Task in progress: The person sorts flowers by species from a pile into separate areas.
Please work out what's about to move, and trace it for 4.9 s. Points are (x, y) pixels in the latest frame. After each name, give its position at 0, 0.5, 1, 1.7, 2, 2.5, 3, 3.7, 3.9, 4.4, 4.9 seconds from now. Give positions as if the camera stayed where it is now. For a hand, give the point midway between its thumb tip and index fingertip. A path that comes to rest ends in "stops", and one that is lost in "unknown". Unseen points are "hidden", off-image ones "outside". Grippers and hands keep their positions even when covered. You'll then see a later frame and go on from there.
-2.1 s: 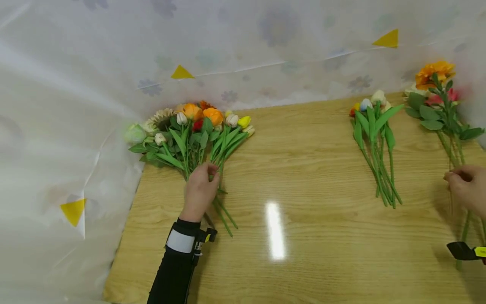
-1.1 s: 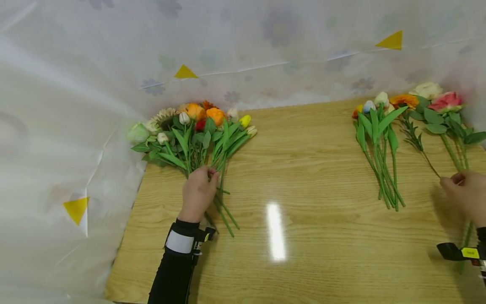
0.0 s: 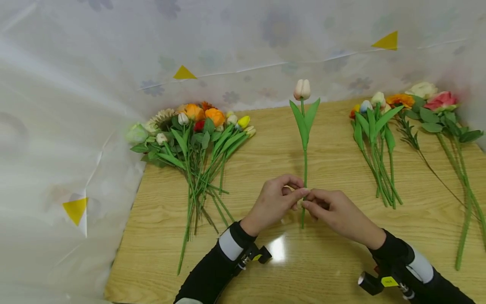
pale pink tulip: (305, 135) (339, 132) (352, 144) (347, 145) stops
bright yellow tulip: (223, 146) (223, 146) (223, 146) (223, 146) (223, 147) (226, 148) (239, 127) (305, 135) (313, 137) (349, 131) (361, 138)
left hand: (309, 190) (265, 171) (224, 171) (225, 185) (221, 176) (210, 173) (221, 158) (303, 185) (311, 189) (256, 169) (216, 170)
right hand: (308, 208) (350, 188) (370, 191) (364, 191) (362, 192) (359, 194) (350, 193) (308, 207) (311, 212) (351, 188) (370, 183)

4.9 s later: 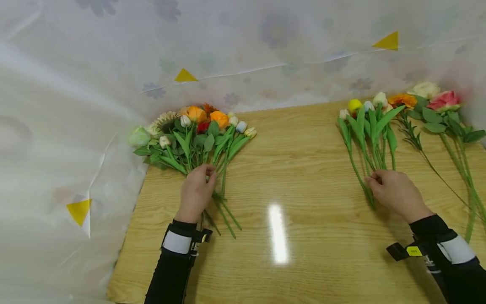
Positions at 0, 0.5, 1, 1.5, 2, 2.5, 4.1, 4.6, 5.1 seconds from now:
orange rose: (204, 155) (204, 155) (203, 154) (197, 153) (201, 144) (220, 144) hidden hidden (434, 144)
red carnation: (201, 146) (201, 146) (201, 146) (201, 146) (201, 146) (201, 146) (201, 146) (222, 154) (222, 153)
left hand: (218, 171) (215, 172) (201, 174) (196, 171) (203, 158) (225, 160) (219, 172) (214, 180) (218, 176)
right hand: (372, 184) (369, 186) (369, 191) (367, 192) (360, 192) (344, 196) unknown

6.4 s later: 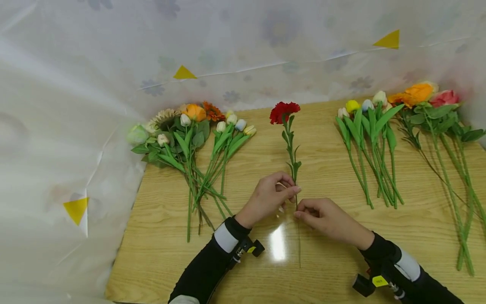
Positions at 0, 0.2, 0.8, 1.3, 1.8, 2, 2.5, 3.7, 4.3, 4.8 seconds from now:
red carnation: (292, 152) (289, 152) (394, 122) (421, 130) (448, 138) stops
white tulip: (215, 152) (215, 152) (215, 152) (215, 152) (214, 152) (214, 152) (221, 137) (286, 150) (353, 133) (350, 138)
left hand: (300, 189) (295, 186) (231, 174) (215, 178) (208, 177) (207, 179) (217, 170) (286, 189) (218, 174) (213, 175)
right hand: (300, 216) (309, 211) (409, 170) unknown

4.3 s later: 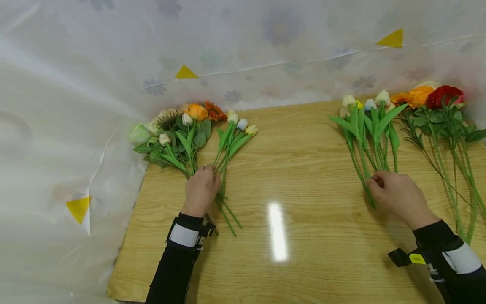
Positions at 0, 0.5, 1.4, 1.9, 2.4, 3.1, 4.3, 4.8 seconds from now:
white tulip: (355, 133) (352, 138) (348, 154) stops
white tulip: (223, 143) (224, 143) (229, 128) (282, 135) (292, 141) (357, 125) (337, 149) (336, 151)
left hand: (220, 173) (214, 175) (218, 165) (277, 181) (305, 196) (235, 165) (220, 183) (223, 171)
right hand: (372, 184) (375, 191) (367, 192) (322, 206) (307, 219) (363, 190) (370, 196) (369, 190)

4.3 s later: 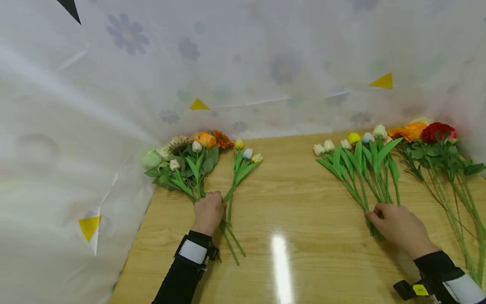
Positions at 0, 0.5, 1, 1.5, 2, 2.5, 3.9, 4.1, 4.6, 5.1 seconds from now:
pale blue tulip: (236, 177) (239, 167) (242, 159) (260, 156) (271, 167) (290, 171) (350, 169) stops
pale yellow tulip: (236, 171) (236, 171) (236, 171) (236, 171) (236, 171) (236, 171) (246, 175) (257, 173) (286, 161) (293, 162)
left hand: (225, 205) (229, 192) (243, 183) (259, 186) (286, 205) (297, 207) (252, 192) (259, 193) (294, 206) (299, 206)
right hand: (374, 222) (373, 215) (361, 218) (344, 223) (302, 232) (311, 229) (369, 213) (359, 212) (314, 225) (316, 229)

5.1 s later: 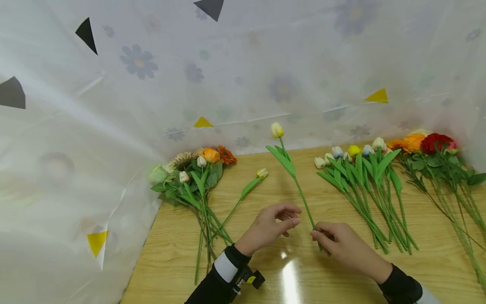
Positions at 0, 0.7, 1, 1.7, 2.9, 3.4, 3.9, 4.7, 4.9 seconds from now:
pale yellow tulip: (293, 173) (359, 173) (356, 176) stops
cream striped tulip: (242, 196) (242, 196) (242, 196) (255, 169) (292, 184) (353, 167) (367, 175) stops
pinkish white tulip: (202, 191) (202, 191) (202, 191) (202, 191) (202, 191) (202, 191) (202, 189) (216, 176) (238, 175)
left hand: (301, 217) (236, 213) (232, 217) (254, 201) (299, 218) (232, 206) (208, 214) (231, 207) (256, 210)
right hand: (319, 240) (373, 224) (377, 228) (355, 226) (314, 244) (364, 216) (378, 221) (359, 218) (335, 229)

